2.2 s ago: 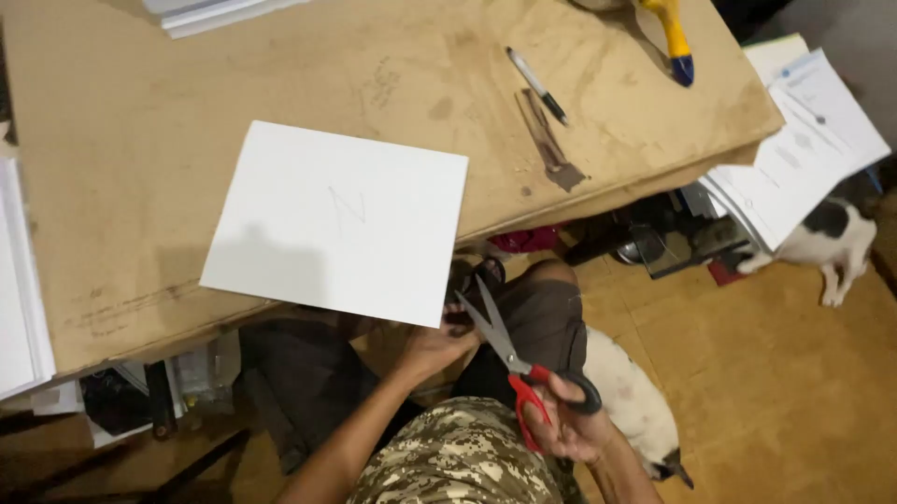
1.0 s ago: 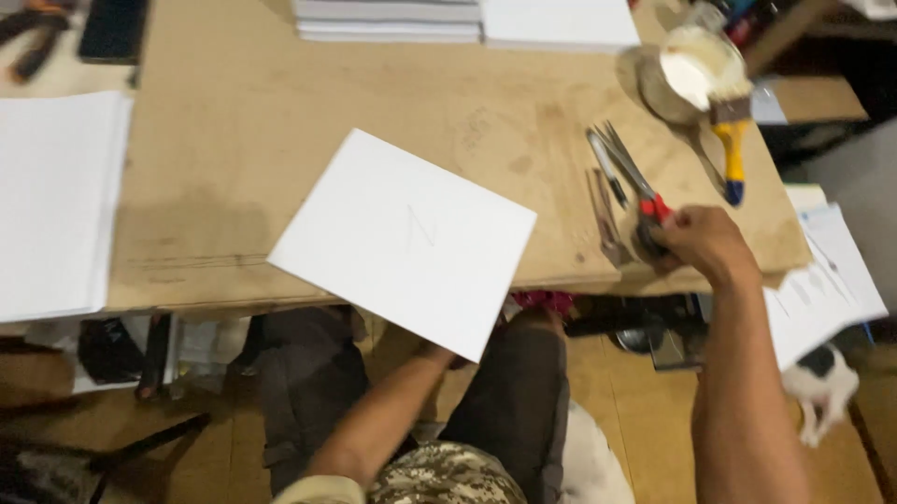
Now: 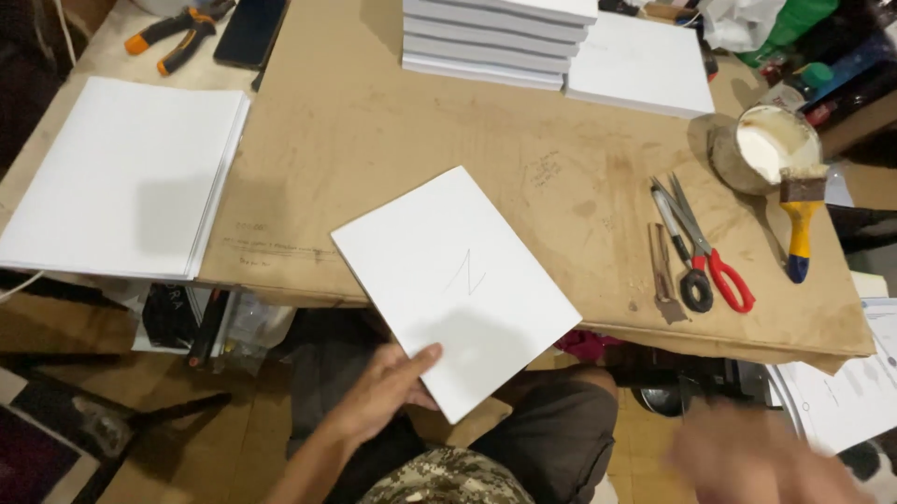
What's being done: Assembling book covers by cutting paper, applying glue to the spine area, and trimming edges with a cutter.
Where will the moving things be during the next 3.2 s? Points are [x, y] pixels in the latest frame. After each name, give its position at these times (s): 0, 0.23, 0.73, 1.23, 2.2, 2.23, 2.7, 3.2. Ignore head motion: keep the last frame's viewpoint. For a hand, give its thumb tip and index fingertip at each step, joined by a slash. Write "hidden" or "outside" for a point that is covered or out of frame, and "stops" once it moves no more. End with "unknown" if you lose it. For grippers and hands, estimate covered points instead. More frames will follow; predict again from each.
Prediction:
white book block marked N: [457, 287] [444, 288] [505, 316] [527, 297] outside outside outside outside
left hand: [437, 350]/[455, 351] [403, 342]/[427, 337] [410, 346]/[403, 317] [429, 342]/[410, 285] outside outside outside outside
right hand: [703, 377]/[667, 417] [598, 352]/[572, 352] [568, 366]/[562, 349] [613, 331]/[632, 311] outside outside outside outside

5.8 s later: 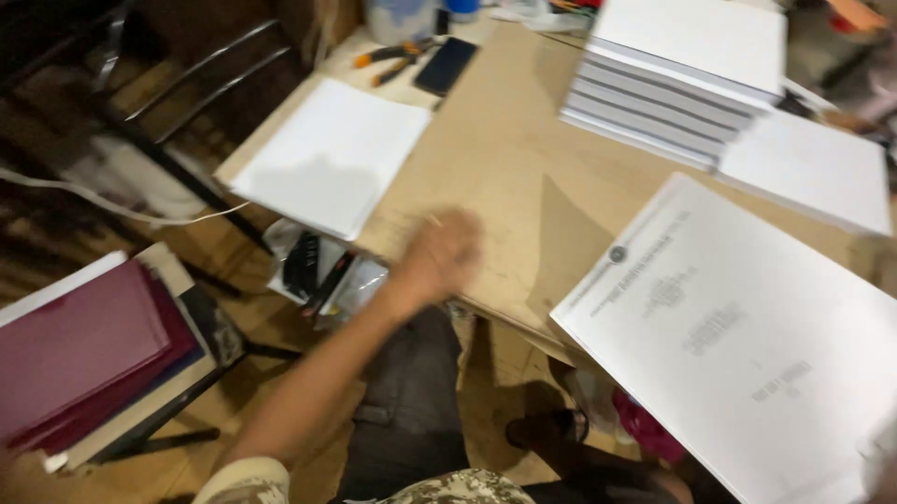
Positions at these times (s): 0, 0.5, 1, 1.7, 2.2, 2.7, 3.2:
book block with printed title page: hidden [600, 284] [596, 282] [634, 235] stops
folded white paper sheet: hidden hidden [338, 160] [555, 383] [587, 363] [594, 361] [670, 399]
folded white paper sheet: hidden hidden hidden [555, 383] [569, 356] [574, 353] [593, 291]
left hand: [476, 249]/[475, 232] [384, 199]/[350, 158] [340, 164]/[326, 186] [515, 319]/[530, 300] [576, 458]/[563, 354] [575, 443]/[573, 365] [538, 295]/[546, 296]

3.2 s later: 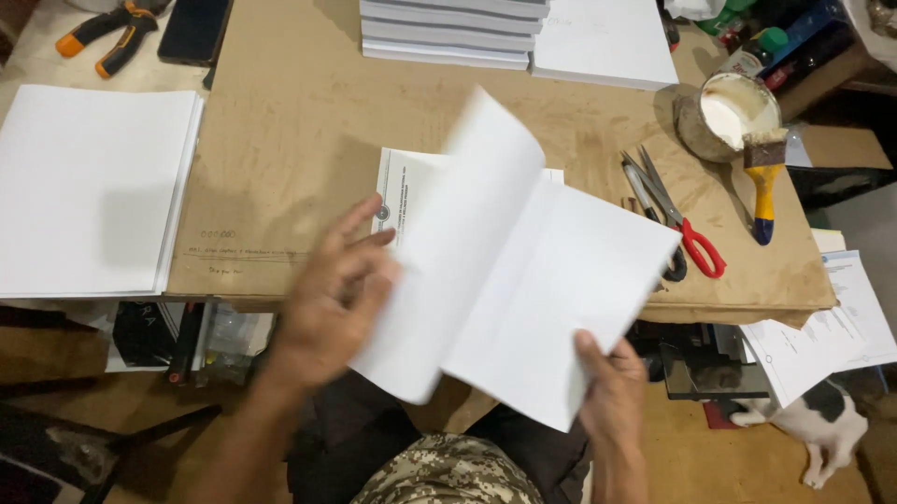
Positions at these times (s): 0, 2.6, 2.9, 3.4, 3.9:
folded white paper sheet: [561, 301] [777, 315] [552, 276] [506, 241] [518, 224]
folded white paper sheet: [448, 245] [493, 255] [452, 221] [417, 303] [489, 278]
left hand: [395, 274]/[406, 269] [481, 233]/[469, 202] [439, 226]/[442, 205] [441, 217]/[440, 207] [463, 266]/[434, 230]
right hand: [577, 340]/[582, 320] [810, 401]/[797, 406] [619, 303]/[622, 293] [594, 284]/[596, 273] [589, 288]/[592, 265]

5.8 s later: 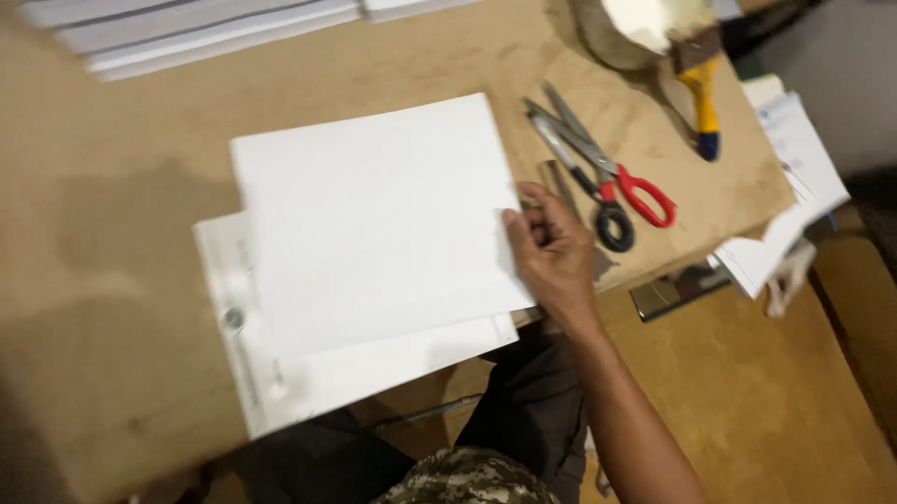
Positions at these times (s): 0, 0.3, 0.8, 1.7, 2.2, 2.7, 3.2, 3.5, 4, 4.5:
folded white paper sheet: [381, 217] [390, 212] [361, 243] [352, 282] [345, 279] [348, 280] [350, 276] [341, 283] [342, 291] [351, 273]
folded white paper sheet: [421, 315] [417, 305] [388, 329] [388, 373] [386, 369] [381, 375] [383, 371] [381, 372] [383, 378] [386, 362]
left hand: [21, 127]/[18, 104] [205, 343]/[174, 310] [258, 363]/[247, 329] [232, 426]/[234, 386] [237, 424]/[238, 394] [244, 419]/[236, 396] [236, 434]/[232, 402] [249, 439]/[241, 407] [251, 448]/[241, 423] [241, 461]/[237, 433]
right hand: [512, 213]/[521, 186] [512, 211]/[516, 184] [507, 240]/[508, 214] [521, 265]/[514, 240] [519, 264]/[511, 238] [520, 267]/[510, 242] [538, 286]/[536, 258] [531, 318]/[530, 292] [533, 328]/[535, 300] [539, 337]/[541, 306]

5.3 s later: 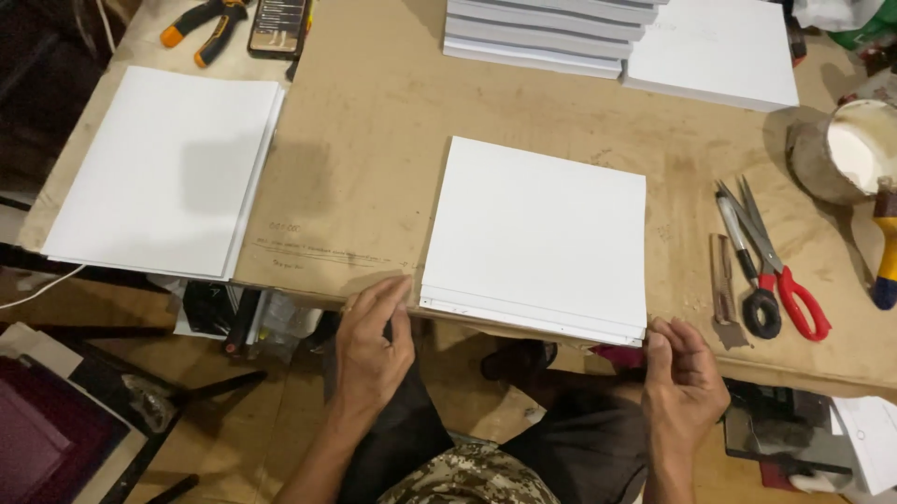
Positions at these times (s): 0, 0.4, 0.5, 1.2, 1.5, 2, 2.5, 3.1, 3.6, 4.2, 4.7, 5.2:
yellow-handled glue brush: [887, 241] [887, 241] [887, 241] [887, 241] [887, 241] [887, 241] [887, 241] [887, 241] [887, 241] outside outside outside
left hand: [398, 305]/[412, 278] [403, 311]/[419, 281] [405, 309]/[419, 283] [403, 312]/[417, 291] [405, 313]/[421, 293] [405, 313]/[421, 294] [407, 314]/[420, 293] [404, 303]/[413, 277] [554, 281]/[561, 243] [556, 306]/[564, 238] [560, 304]/[570, 230] [553, 309]/[564, 235]
right hand: [661, 337]/[671, 323] [659, 339]/[668, 321] [658, 339]/[668, 321] [657, 349]/[669, 335] [657, 347]/[667, 335] [657, 349]/[667, 336] [655, 348]/[664, 333] [658, 346]/[668, 332] [862, 288]/[846, 278] outside outside outside

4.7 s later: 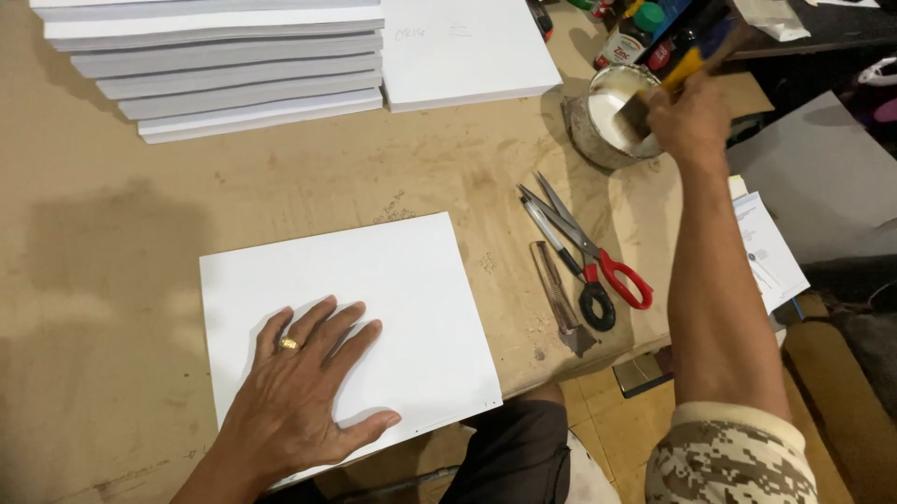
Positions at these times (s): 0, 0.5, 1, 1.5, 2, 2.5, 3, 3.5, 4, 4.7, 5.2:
yellow-handled glue brush: [676, 77] [722, 100] [794, 142] [489, 503] [585, 468] [602, 455] [556, 377] [537, 370] [536, 364] [575, 495] [621, 443]
left hand: [395, 415]/[372, 329] [392, 419]/[372, 329] [388, 420]/[371, 332] [362, 412]/[367, 339] [360, 412]/[354, 341] [356, 402]/[354, 340] [331, 365]/[232, 295] [334, 358]/[237, 317] [340, 357]/[241, 321] [347, 399]/[319, 325] [344, 400]/[316, 328]
right hand: [652, 84]/[674, 90] [689, 107]/[713, 118] [748, 146]/[760, 168] [470, 473]/[483, 458] [547, 436]/[562, 426] [570, 428]/[580, 420] [557, 359]/[544, 349] [532, 347]/[524, 344] [529, 344]/[524, 339] [547, 459]/[560, 443] [627, 421]/[613, 419]

